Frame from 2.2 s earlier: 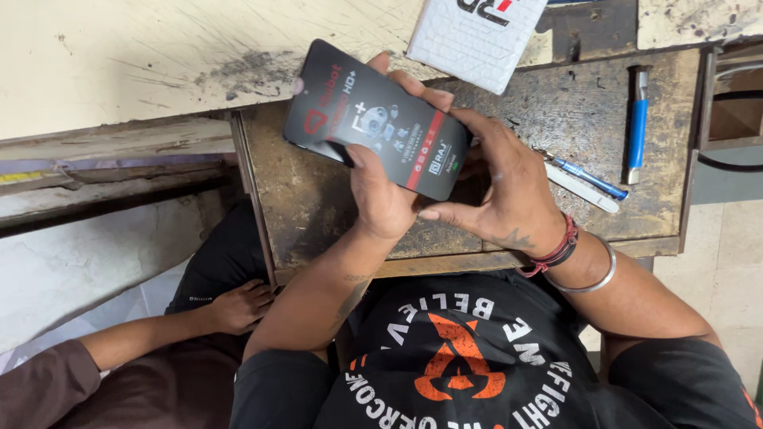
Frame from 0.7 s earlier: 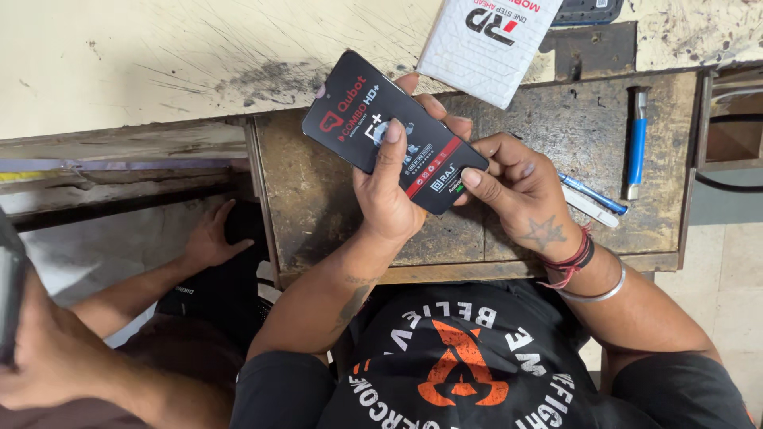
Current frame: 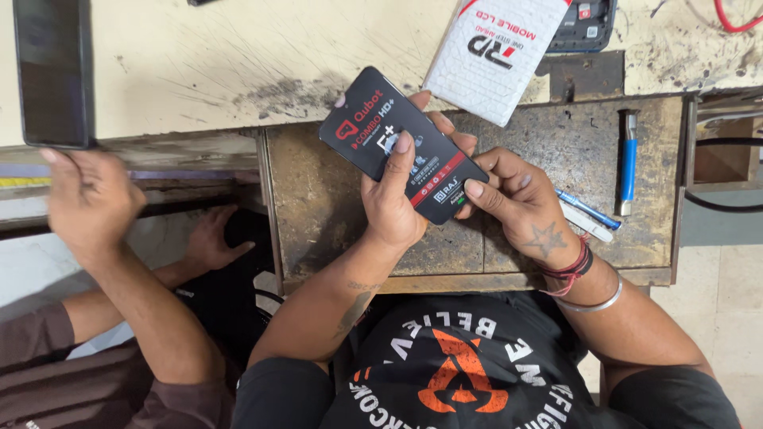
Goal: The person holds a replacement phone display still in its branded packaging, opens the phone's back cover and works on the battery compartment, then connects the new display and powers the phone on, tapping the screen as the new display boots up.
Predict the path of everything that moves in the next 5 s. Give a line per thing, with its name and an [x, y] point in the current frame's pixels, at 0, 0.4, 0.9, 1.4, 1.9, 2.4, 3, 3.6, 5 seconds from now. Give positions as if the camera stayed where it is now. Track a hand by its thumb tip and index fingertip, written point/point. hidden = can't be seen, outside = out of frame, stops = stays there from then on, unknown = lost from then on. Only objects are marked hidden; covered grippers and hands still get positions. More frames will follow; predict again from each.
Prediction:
black Qubot replacement display with phone: [403, 145] [416, 150] [435, 159] [439, 157] [439, 157] [420, 161] [426, 176] [428, 164] [438, 161]
left hand: [403, 136]/[422, 95] [423, 146]/[448, 109] [454, 165]/[459, 110] [465, 166]/[476, 111] [463, 161]/[477, 114] [372, 141]/[405, 95] [362, 144]/[405, 112] [343, 132]/[409, 86] [378, 140]/[486, 120]
right hand: [471, 184]/[465, 182] [469, 197]/[454, 170] [463, 203]/[448, 175] [465, 197]/[450, 160] [466, 200]/[452, 184] [455, 200]/[462, 194] [458, 215]/[471, 205] [459, 206]/[474, 208] [451, 211]/[440, 203]

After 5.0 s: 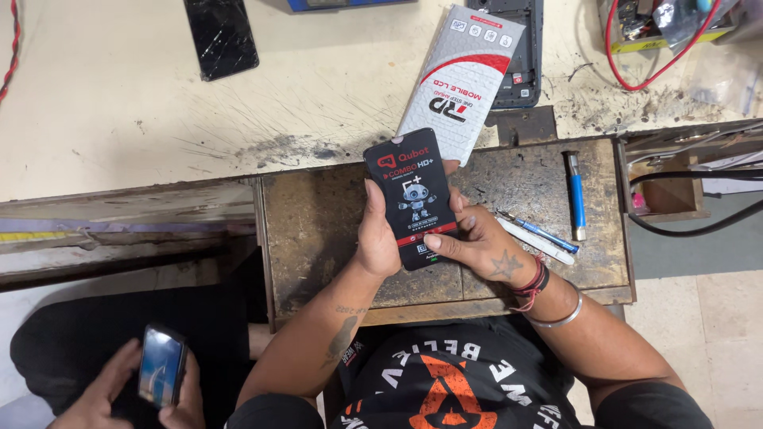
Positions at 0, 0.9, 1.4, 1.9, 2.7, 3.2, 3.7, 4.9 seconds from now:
left hand: [359, 181]/[450, 163] [363, 173]/[449, 158] stops
right hand: [428, 243]/[418, 237] [431, 235]/[419, 231] [430, 229]/[420, 230] [431, 227]/[420, 227] [432, 226]/[421, 227] [433, 230]/[420, 226] stops

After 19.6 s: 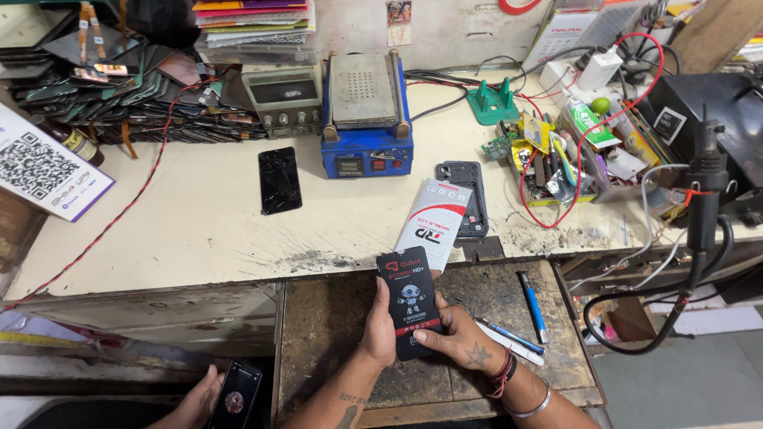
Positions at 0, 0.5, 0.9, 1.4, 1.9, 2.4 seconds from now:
right hand: [417, 339]/[408, 335] [417, 344]/[411, 334] [422, 352]/[416, 343] [423, 358]/[418, 345] [437, 351]/[439, 345] [460, 344]/[461, 343]

